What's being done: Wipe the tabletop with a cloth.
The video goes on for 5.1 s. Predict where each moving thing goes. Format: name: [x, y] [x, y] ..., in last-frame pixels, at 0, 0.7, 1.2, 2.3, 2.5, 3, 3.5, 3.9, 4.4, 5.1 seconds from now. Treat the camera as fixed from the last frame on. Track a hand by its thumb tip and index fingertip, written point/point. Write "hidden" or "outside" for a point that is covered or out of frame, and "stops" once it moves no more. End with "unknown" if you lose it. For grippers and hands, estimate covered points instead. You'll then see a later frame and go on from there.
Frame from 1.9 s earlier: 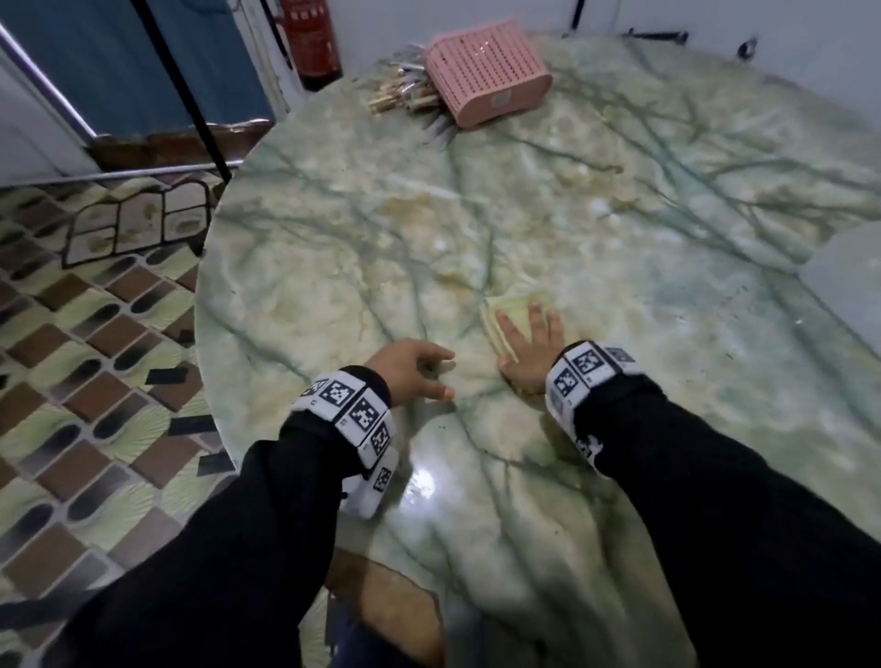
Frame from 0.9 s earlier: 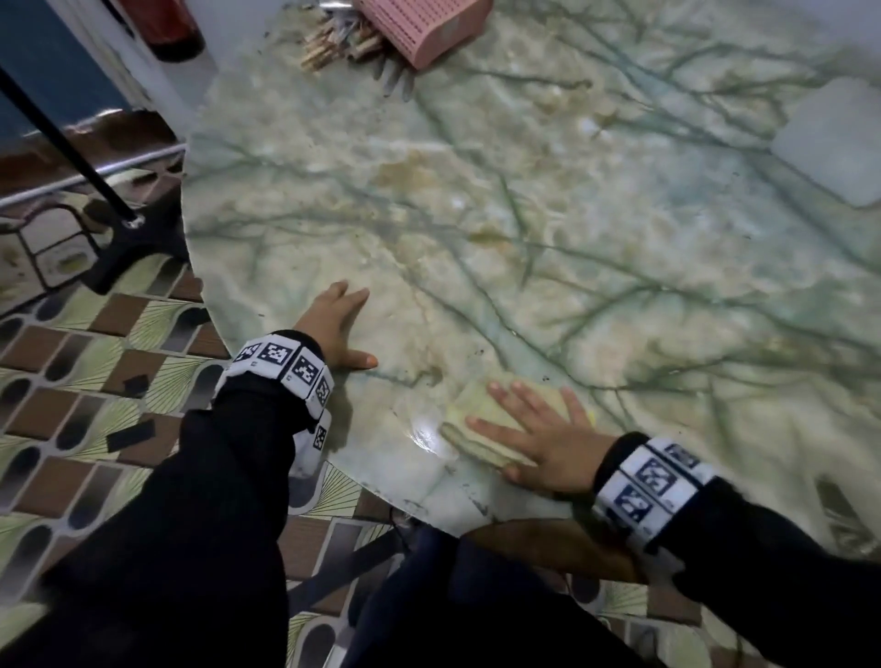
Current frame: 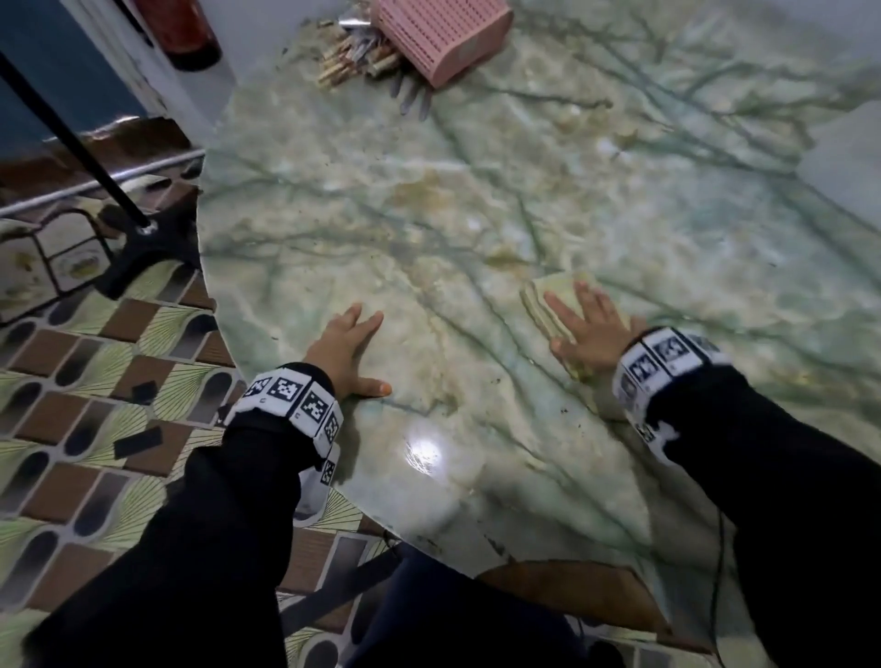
folded yellow cloth: [564, 311] [542, 384] [566, 261] [401, 265] [333, 365] [380, 252] [495, 186] [474, 244] [336, 238] [301, 155]
left hand: [385, 388]/[373, 308] [386, 390]/[373, 308] [386, 392]/[373, 310] [283, 278]/[311, 236] [284, 279]/[312, 237] [286, 263]/[306, 239] [316, 215]/[317, 170] [313, 208]/[321, 160] [304, 193]/[320, 161] [258, 154]/[250, 101]
right hand: [546, 342]/[544, 295] [547, 418]/[515, 371] [550, 280]/[554, 239] [368, 282]/[390, 251] [317, 392]/[317, 342] [349, 280]/[366, 245] [466, 200]/[494, 174] [441, 256]/[460, 229] [310, 262]/[316, 227] [283, 176]/[295, 144]

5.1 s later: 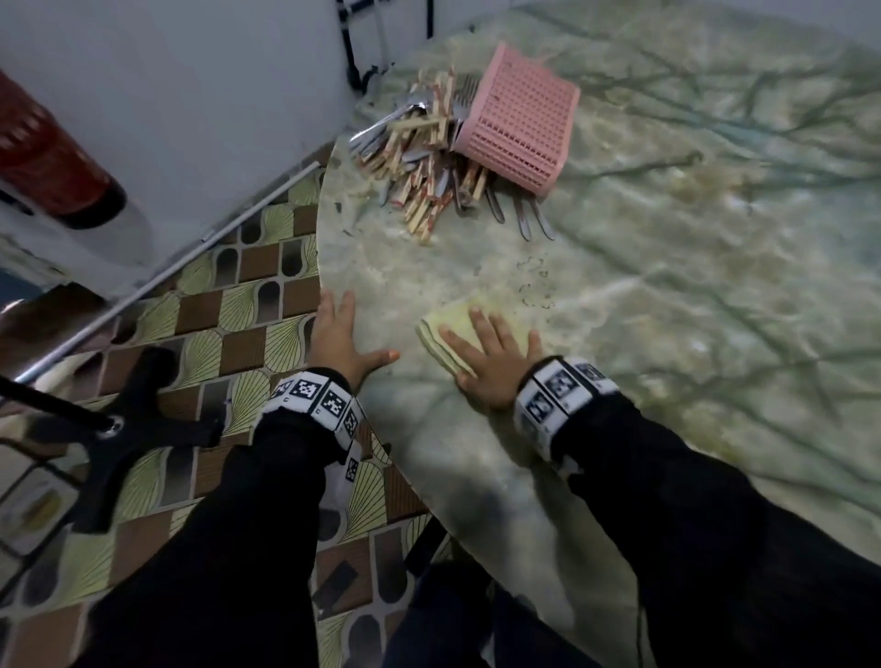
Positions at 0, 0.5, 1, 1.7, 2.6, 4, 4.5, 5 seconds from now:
folded yellow cloth: [463, 337] [445, 266] [415, 272] [432, 314] [580, 381] [599, 320] [678, 428] [657, 578]
left hand: [394, 351]/[344, 288] [391, 353]/[323, 295] [395, 355]/[329, 293] [394, 353]/[330, 291] [393, 348]/[339, 297] [392, 351]/[338, 295] [448, 365]/[424, 309] [497, 404]/[494, 335]
right hand: [456, 373]/[443, 325] [426, 300]/[428, 258] [399, 303]/[393, 265] [417, 347]/[407, 304] [560, 401]/[556, 357] [561, 342]/[570, 308] [651, 450]/[656, 392] [644, 625]/[614, 525]

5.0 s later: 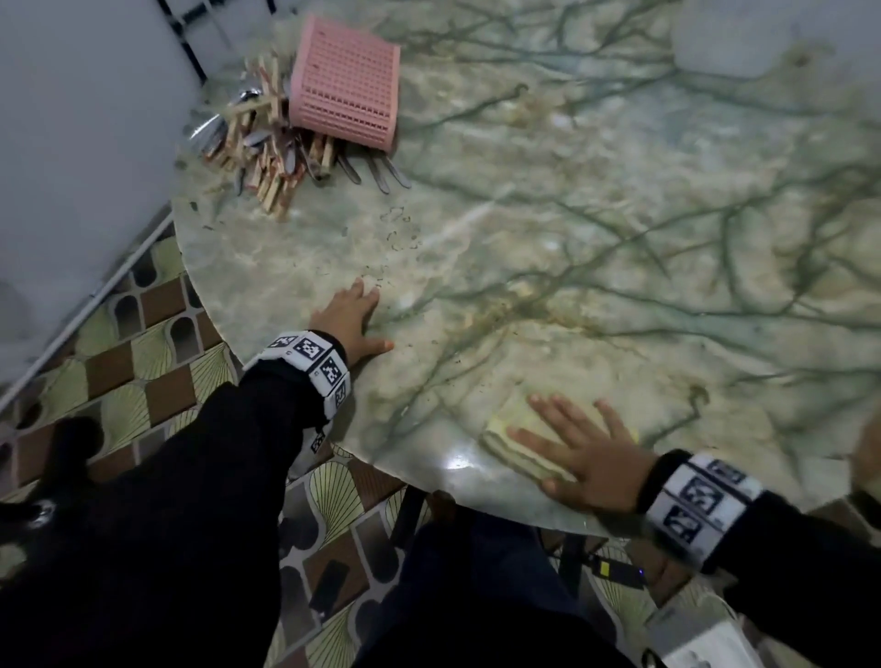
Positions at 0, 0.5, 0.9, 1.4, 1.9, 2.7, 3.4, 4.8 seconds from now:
folded yellow cloth: [540, 435] [466, 411] [606, 334] [740, 410] [611, 434] [702, 263] [516, 218] [534, 115]
left hand: [389, 344]/[373, 284] [392, 341]/[369, 286] [391, 341]/[369, 287] [407, 336]/[411, 284] [461, 292]/[454, 254] [457, 283]/[449, 248] [408, 259]/[402, 199] [412, 256]/[406, 193]
right hand: [534, 475]/[502, 408] [453, 447]/[435, 397] [572, 349]/[583, 351] [706, 426]/[711, 372] [610, 457]/[588, 408] [687, 281]/[672, 240] [506, 235]/[502, 205] [512, 132]/[524, 105]

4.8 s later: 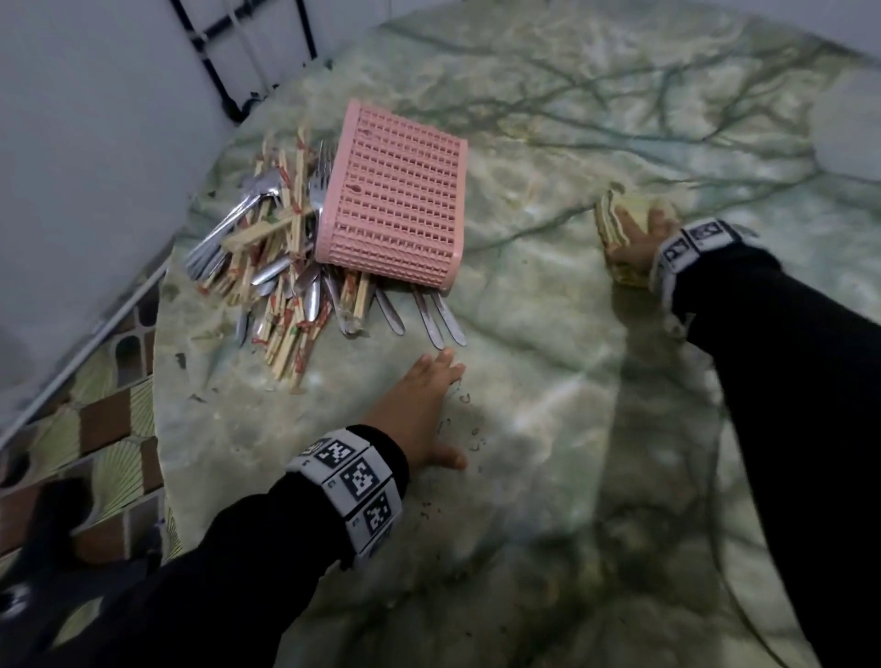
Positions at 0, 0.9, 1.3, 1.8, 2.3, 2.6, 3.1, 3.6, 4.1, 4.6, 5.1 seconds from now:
folded yellow cloth: [633, 231] [546, 373] [775, 439] outside outside outside outside [726, 365] [826, 269] [787, 376] [867, 265]
left hand: [470, 455]/[463, 351] [465, 459]/[457, 356] [465, 463]/[457, 365] [542, 489]/[545, 396] [620, 529]/[617, 431] [619, 533]/[615, 436] [631, 542]/[622, 441] [620, 421]/[629, 400] [614, 390]/[628, 319] stops
right hand: [603, 253]/[617, 212] [527, 404]/[521, 349] [751, 458]/[776, 409] outside/[751, 655] outside outside outside [728, 499]/[665, 455] [804, 270]/[800, 250] [808, 423]/[765, 355] outside/[860, 257]

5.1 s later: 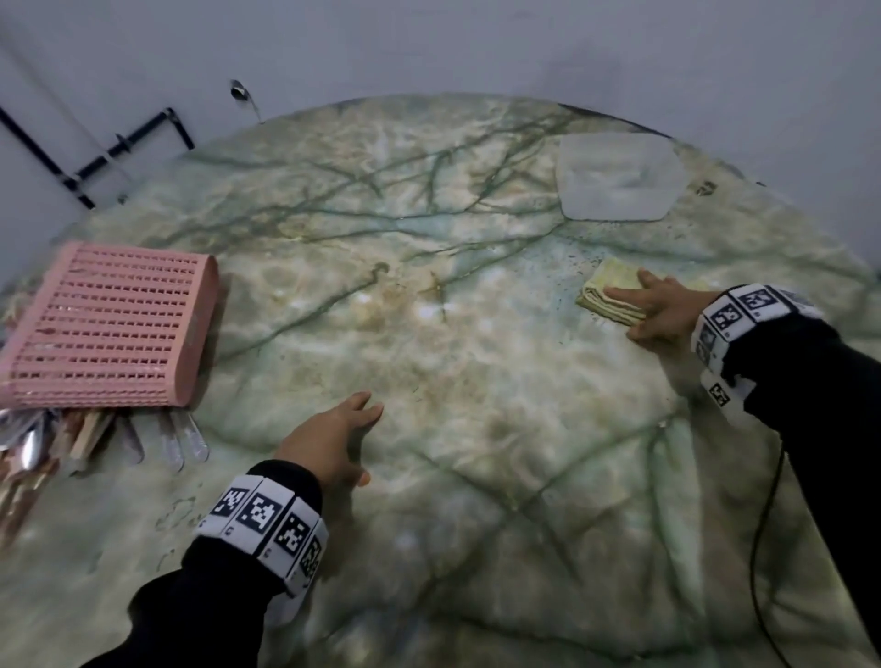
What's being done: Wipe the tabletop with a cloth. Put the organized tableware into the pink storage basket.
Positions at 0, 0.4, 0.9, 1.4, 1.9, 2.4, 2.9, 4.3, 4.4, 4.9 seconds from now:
folded yellow cloth: [622, 295] [642, 294] stops
pink storage basket: [110, 326] [110, 326] [110, 326] [110, 326] [110, 324] [160, 309] [244, 381] [262, 404] [252, 410] [266, 409]
left hand: [364, 476]/[382, 397] [366, 478]/[379, 400] [333, 588]/[332, 520] [64, 564]/[42, 482] outside [25, 425]/[19, 352] [74, 426]/[41, 318] [85, 434]/[97, 374] [31, 429]/[62, 383] outside
right hand: [630, 331]/[608, 290] [613, 335]/[615, 295] [470, 519]/[457, 460] [179, 579]/[175, 484] [24, 447]/outside [95, 398]/[106, 364] [251, 445]/[252, 371] [280, 444]/[335, 347] [257, 419]/[358, 329] outside

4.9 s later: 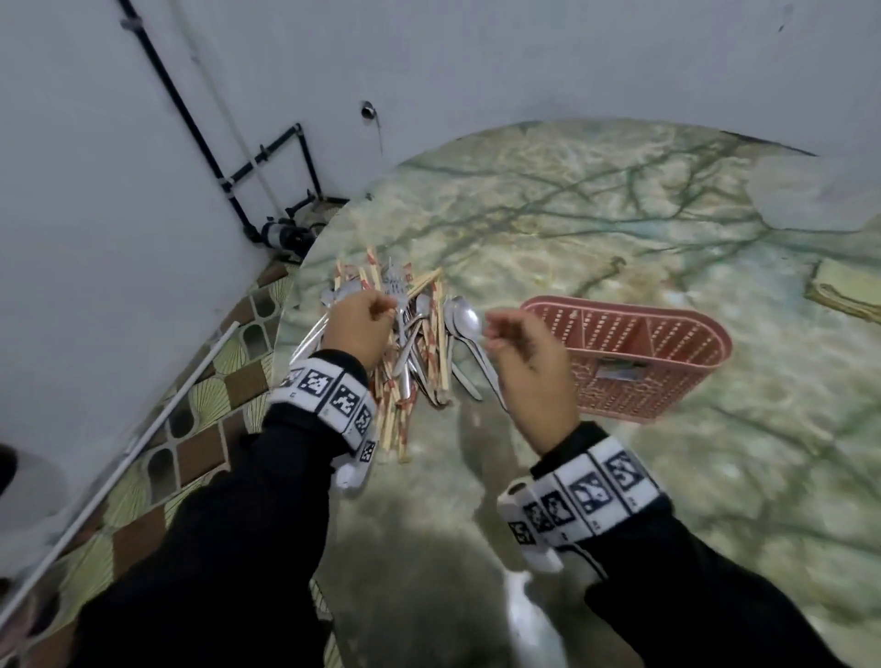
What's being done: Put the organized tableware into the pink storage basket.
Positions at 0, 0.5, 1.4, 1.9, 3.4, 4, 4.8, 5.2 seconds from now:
bunch of metal spoons and forks: [472, 344] [461, 329] [445, 324] [459, 319] [456, 327] [440, 348] stops
few wooden chopsticks: hidden hidden hidden hidden [409, 270] [375, 282] [379, 289] [385, 286]
pair of wooden chopsticks: hidden hidden hidden hidden [473, 297] [387, 275] [442, 285] [467, 275]
left hand: [387, 307]/[395, 298] [432, 315]/[434, 316] [443, 327]/[449, 345] [426, 319]/[429, 327] [411, 307]/[423, 316] [375, 325]/[369, 322] [368, 317]/[367, 340] [389, 321]/[385, 333]
right hand: [490, 339]/[478, 314] [472, 342]/[482, 334] [441, 343]/[440, 339] [450, 322]/[446, 330] [459, 320]/[450, 325] [375, 311]/[384, 310] [443, 312]/[460, 316] [451, 309]/[452, 319]

